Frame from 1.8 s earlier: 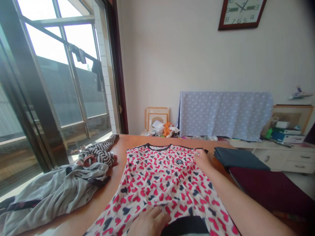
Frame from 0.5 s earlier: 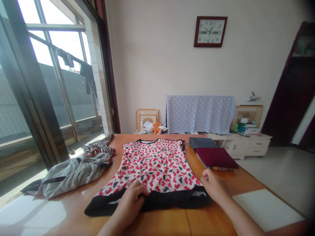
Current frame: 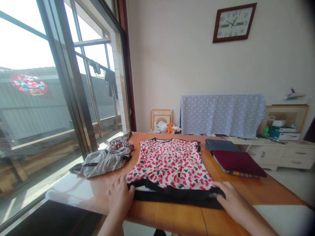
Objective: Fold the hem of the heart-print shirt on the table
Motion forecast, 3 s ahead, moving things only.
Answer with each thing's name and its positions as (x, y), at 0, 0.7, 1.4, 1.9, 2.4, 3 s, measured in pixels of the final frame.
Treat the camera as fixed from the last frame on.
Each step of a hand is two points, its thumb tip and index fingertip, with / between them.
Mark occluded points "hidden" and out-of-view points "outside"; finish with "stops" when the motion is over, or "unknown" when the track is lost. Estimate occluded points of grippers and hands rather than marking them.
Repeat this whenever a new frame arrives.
left hand: (130, 185)/(126, 176) (112, 186)/(115, 179) (121, 182)/(124, 182) (135, 170)/(134, 173) (140, 149)/(139, 152) (149, 144)/(150, 143)
right hand: (220, 196)/(212, 185) (236, 193)/(228, 186) (222, 190)/(218, 185) (181, 167)/(183, 171) (169, 164)/(170, 166) (170, 164)/(170, 166)

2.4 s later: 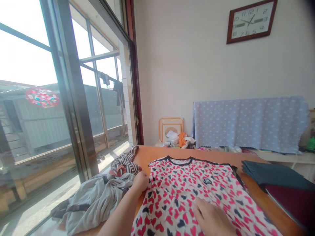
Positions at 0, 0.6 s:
heart-print shirt with black trim: (193, 197) (198, 200)
left hand: (150, 174)/(148, 180) (162, 165)/(163, 164)

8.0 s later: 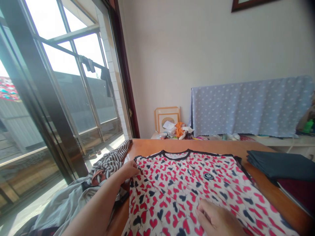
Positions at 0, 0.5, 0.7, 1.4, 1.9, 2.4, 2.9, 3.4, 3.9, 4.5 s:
heart-print shirt with black trim: (191, 200) (191, 200) (190, 199) (187, 209) (187, 209) (187, 209) (182, 191) (180, 192) (183, 185) (189, 195)
left hand: (138, 172)/(137, 170) (129, 172)/(127, 172) (139, 169)/(139, 168) (170, 204)/(163, 193) (171, 225)/(163, 200) (161, 189)/(157, 183) (151, 158)/(147, 155) unknown
right hand: (200, 212)/(204, 220) (200, 211)/(204, 219) (201, 212)/(204, 219) (202, 215)/(202, 218) (222, 212)/(223, 216) (240, 203)/(242, 209) (204, 154)/(205, 157) (199, 154)/(201, 153) (204, 148)/(205, 144) (212, 198)/(204, 186)

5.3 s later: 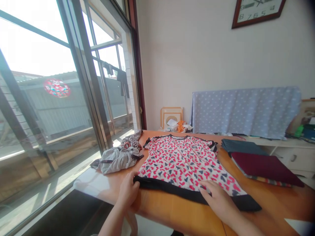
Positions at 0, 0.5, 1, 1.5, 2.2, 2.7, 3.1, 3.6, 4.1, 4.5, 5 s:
heart-print shirt with black trim: (180, 163) (181, 161) (180, 161) (178, 163) (175, 162) (176, 161) (178, 164) (177, 168) stops
left hand: (136, 183)/(139, 174) (136, 176)/(138, 176) (136, 178)/(138, 177) (134, 176)/(137, 176) (139, 179)/(140, 175) (133, 177)/(133, 173) (128, 181)/(128, 177) (124, 188)/(126, 188) (128, 183)/(128, 184) (142, 187)/(140, 191) (149, 192)/(147, 190)
right hand: (202, 189)/(198, 184) (207, 201)/(201, 189) (205, 194)/(206, 198) (237, 188)/(233, 185) (258, 200)/(250, 196) (257, 200)/(250, 190) (274, 212)/(263, 206) (280, 227)/(273, 228) (284, 217)/(277, 218) (236, 207)/(238, 214) (236, 208)/(235, 210)

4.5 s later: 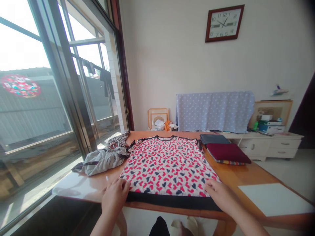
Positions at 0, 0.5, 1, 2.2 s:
left hand: (129, 182)/(128, 186) (136, 185)/(135, 185) (131, 188)/(128, 185) (164, 157)/(160, 153)
right hand: (206, 185)/(208, 190) (207, 186)/(206, 188) (211, 188)/(209, 187) (184, 143)/(185, 141)

